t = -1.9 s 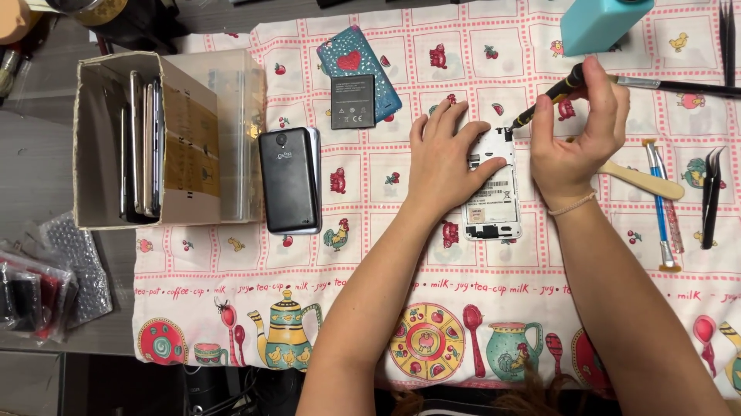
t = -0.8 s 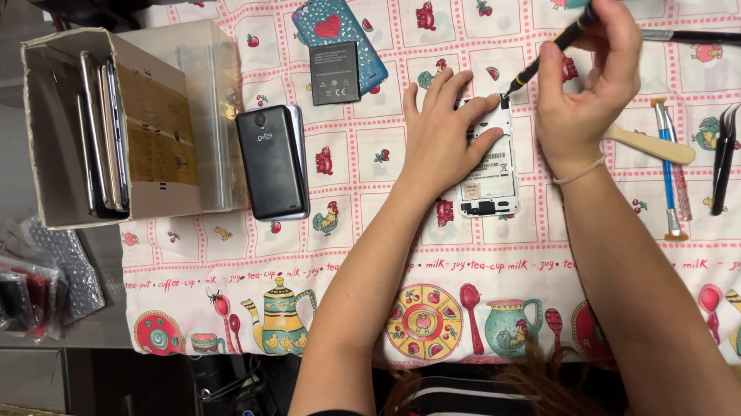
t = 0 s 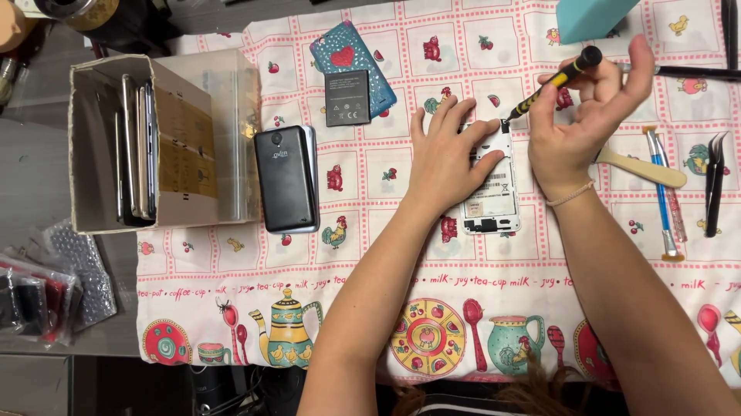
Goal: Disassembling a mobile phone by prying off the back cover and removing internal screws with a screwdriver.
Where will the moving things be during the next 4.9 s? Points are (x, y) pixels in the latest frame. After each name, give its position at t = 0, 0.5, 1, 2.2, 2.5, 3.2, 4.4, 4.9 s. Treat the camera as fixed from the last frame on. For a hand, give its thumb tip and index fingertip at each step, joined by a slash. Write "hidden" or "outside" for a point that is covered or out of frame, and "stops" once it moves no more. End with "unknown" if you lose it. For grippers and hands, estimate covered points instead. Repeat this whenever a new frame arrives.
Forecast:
black and yellow screwdriver: (552, 86) (545, 92) (544, 86) (546, 88) (547, 86) (543, 98) (552, 89) (552, 92)
right hand: (551, 84)/(613, 49) (548, 93)/(577, 65) (548, 86)/(583, 55) (554, 88)/(595, 50) (546, 85)/(587, 51) (549, 99)/(576, 73) (555, 90)/(593, 57) (566, 88)/(612, 54)

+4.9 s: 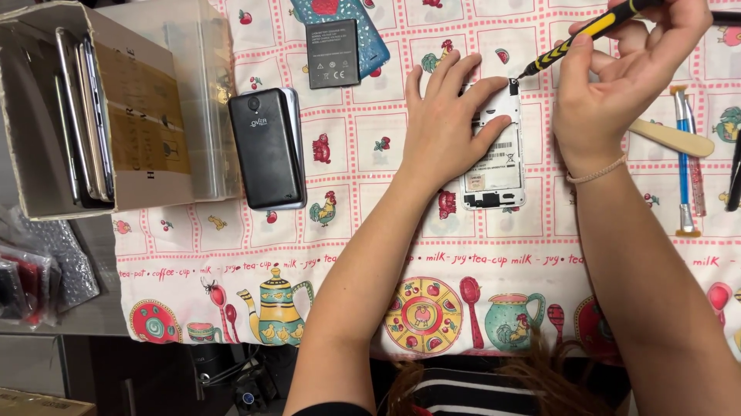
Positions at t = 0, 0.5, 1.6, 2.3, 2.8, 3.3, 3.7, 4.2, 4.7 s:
left hand: (507, 120)/(504, 84) (507, 121)/(502, 84) (507, 117)/(515, 75) (508, 118)/(515, 77) (506, 118)/(515, 77) (581, 217)/(612, 140) (505, 328)/(593, 235) (371, 271)/(429, 106) (471, 70)/(465, 75)
right hand: (592, 37)/outside (569, 32)/outside (580, 37)/outside (583, 42)/(626, 4) (583, 36)/outside (581, 48)/(619, 12) (580, 49)/(616, 19) (571, 40)/(619, 6) (578, 43)/(625, 6)

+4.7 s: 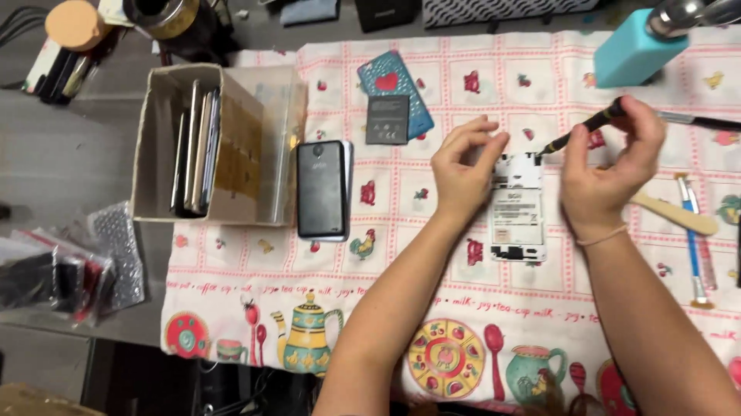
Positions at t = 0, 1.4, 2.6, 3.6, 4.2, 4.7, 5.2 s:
black and yellow screwdriver: (582, 128) (594, 122) (598, 126) (606, 121) (617, 120) (585, 127) (547, 140)
left hand: (502, 139)/(496, 142) (517, 162)/(510, 156) (517, 163)/(511, 156) (545, 180)/(545, 145) (537, 171)/(535, 141) (491, 169)/(493, 158) (516, 193)/(499, 162)
right hand: (590, 127)/(625, 103) (589, 122)/(643, 90) (601, 128)/(653, 99) (597, 118)/(687, 98) (612, 109)/(717, 111) (585, 116)/(687, 116) (539, 133)/(611, 108)

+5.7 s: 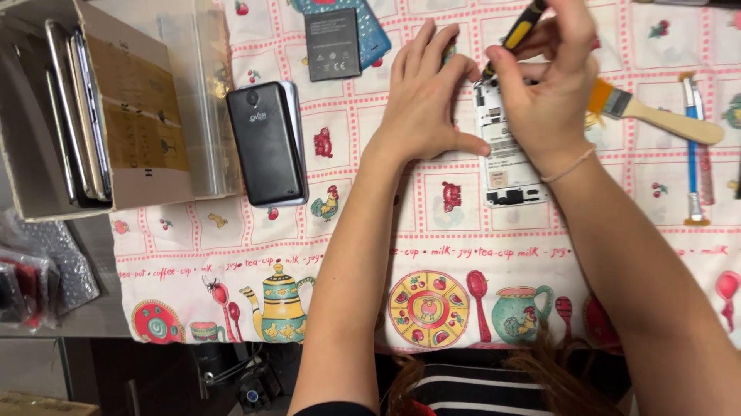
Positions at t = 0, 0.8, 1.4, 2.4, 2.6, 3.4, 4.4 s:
black and yellow screwdriver: (514, 39) (500, 40) (502, 48) (495, 51) (494, 49) (508, 52) (525, 38)
left hand: (491, 159)/(470, 83) (487, 135)/(467, 88) (489, 98)/(488, 63) (491, 63)/(481, 47) (485, 65)/(490, 51) (449, 63)/(471, 41) (453, 53)/(463, 42)
right hand: (497, 48)/outside (488, 55)/outside (508, 49)/outside (493, 52)/(508, 1) (489, 55)/(500, 6) (517, 44)/(538, 1) (526, 36)/outside

